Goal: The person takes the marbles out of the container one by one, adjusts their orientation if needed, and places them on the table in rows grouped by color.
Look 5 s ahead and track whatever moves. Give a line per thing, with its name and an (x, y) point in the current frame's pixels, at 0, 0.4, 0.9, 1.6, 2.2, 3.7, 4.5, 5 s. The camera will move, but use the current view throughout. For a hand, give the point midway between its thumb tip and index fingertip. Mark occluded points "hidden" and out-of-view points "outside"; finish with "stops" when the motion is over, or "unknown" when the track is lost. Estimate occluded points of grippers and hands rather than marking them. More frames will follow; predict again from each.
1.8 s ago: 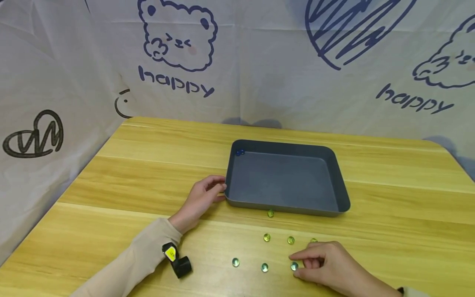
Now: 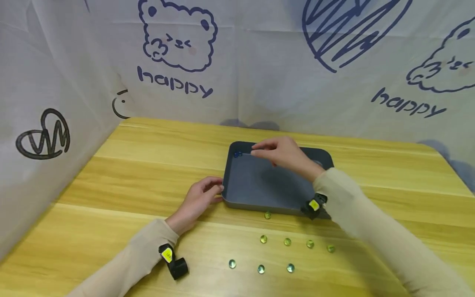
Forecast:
light blue glass marble: (240, 154) (240, 154) (240, 154) (241, 154) (243, 156) (261, 145) (280, 164) (297, 193)
right hand: (250, 152) (237, 146) (237, 149) (238, 154) (241, 157) (258, 148) (275, 166) (290, 191)

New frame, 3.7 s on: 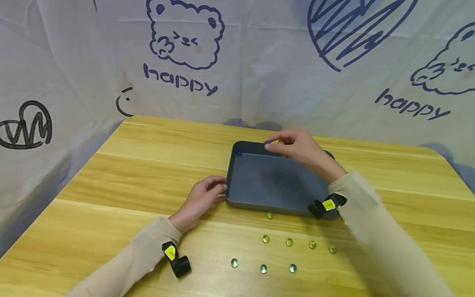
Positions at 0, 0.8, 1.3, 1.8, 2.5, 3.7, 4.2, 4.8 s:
light blue glass marble: (266, 144) (286, 162) (303, 191) (313, 214) (320, 241) (320, 272) stops
right hand: (263, 146) (280, 163) (295, 189) (306, 210) (313, 236) (311, 265) stops

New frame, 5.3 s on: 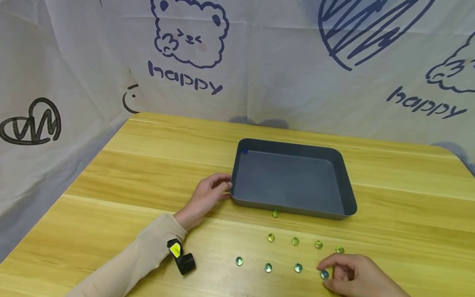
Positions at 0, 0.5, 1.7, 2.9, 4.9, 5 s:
light blue glass marble: (324, 275) (329, 271) (335, 269) (323, 272) stops

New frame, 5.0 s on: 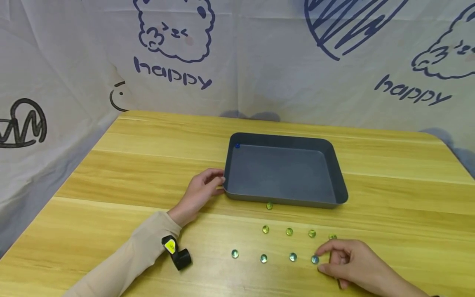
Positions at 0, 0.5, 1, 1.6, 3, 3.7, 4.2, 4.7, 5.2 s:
dark blue glass marble: (237, 146) (237, 146) (237, 146) (237, 146) (235, 149) (239, 138) (247, 133) (262, 147) (285, 178)
right hand: (310, 256) (315, 241) (287, 160) (248, 140) (232, 149) (237, 140) (245, 135) (260, 149) (281, 178)

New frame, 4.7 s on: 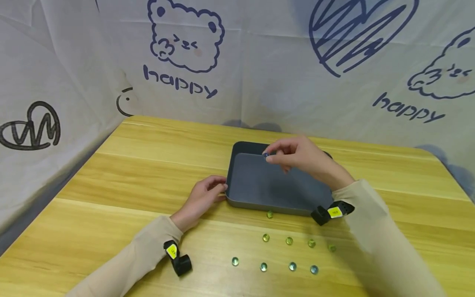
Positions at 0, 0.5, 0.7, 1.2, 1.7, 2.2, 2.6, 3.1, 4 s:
dark blue glass marble: (266, 155) (288, 186) (297, 197) (321, 223) (343, 269) (349, 279) (345, 278) (343, 277) (343, 274)
right hand: (264, 156) (284, 185) (293, 196) (316, 220) (338, 261) (341, 270) (339, 269) stops

